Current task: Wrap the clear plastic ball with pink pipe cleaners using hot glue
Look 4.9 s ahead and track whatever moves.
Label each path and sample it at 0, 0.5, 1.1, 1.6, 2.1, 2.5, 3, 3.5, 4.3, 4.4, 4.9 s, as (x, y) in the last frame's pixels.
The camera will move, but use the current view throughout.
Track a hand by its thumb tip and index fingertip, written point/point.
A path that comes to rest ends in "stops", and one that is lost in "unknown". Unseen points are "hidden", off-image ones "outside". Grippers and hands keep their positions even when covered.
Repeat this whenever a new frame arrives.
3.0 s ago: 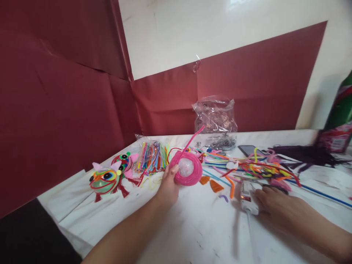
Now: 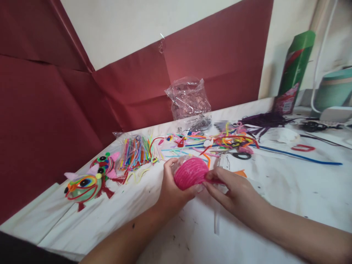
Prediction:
plastic ball wrapped in pink pipe cleaners: (190, 174) (190, 172) (189, 172) (191, 173) (192, 172) (191, 173) (192, 173) (192, 175) (167, 160) (169, 163) (167, 163)
left hand: (202, 186)/(177, 161) (201, 184)/(177, 159) (199, 183)/(176, 159) (201, 186)/(177, 161) (201, 184)/(175, 158) (201, 185)/(178, 162) (200, 183)/(178, 161) (192, 173)/(182, 162) (166, 159)/(156, 154) stops
right hand: (208, 180)/(208, 185) (208, 179)/(209, 187) (208, 180)/(208, 187) (208, 182)/(209, 188) (208, 179)/(210, 187) (206, 181)/(209, 189) (207, 179)/(210, 187) (207, 177)/(211, 184) (232, 140)/(229, 144) (229, 137)/(227, 141) (254, 129)/(257, 124)

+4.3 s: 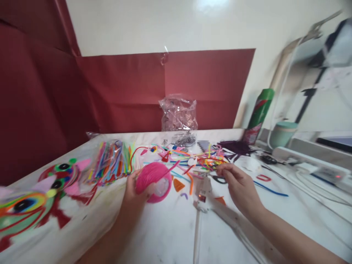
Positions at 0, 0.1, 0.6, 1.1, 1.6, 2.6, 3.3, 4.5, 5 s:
plastic ball wrapped in pink pipe cleaners: (154, 182) (155, 186) (154, 187) (148, 185) (161, 197) (168, 201) (168, 201) (169, 206) (169, 207)
left hand: (155, 182)/(141, 172) (155, 185)/(143, 173) (154, 186)/(144, 173) (147, 182)/(139, 172) (163, 200)/(152, 180) (153, 183)/(157, 182) (169, 201)/(160, 185) (172, 205)/(162, 187) (173, 206)/(162, 188)
right hand: (221, 170)/(217, 173) (219, 167)/(216, 169) (236, 159)/(237, 155) (226, 166)/(224, 162) (180, 199)/(170, 192) (172, 214)/(171, 187) (178, 203)/(174, 186) (181, 202)/(176, 207) (180, 205)/(177, 212)

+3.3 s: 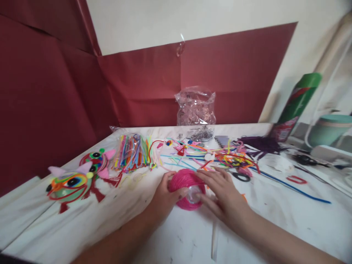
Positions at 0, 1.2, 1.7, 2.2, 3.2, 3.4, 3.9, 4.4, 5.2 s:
right hand: (197, 192)/(192, 177) (200, 191)/(195, 196) (199, 194)/(196, 200) (201, 192)/(197, 197) (199, 195)/(197, 200) (200, 192)/(198, 197) (203, 187)/(199, 187) (202, 188)/(200, 192) (201, 191)/(199, 194)

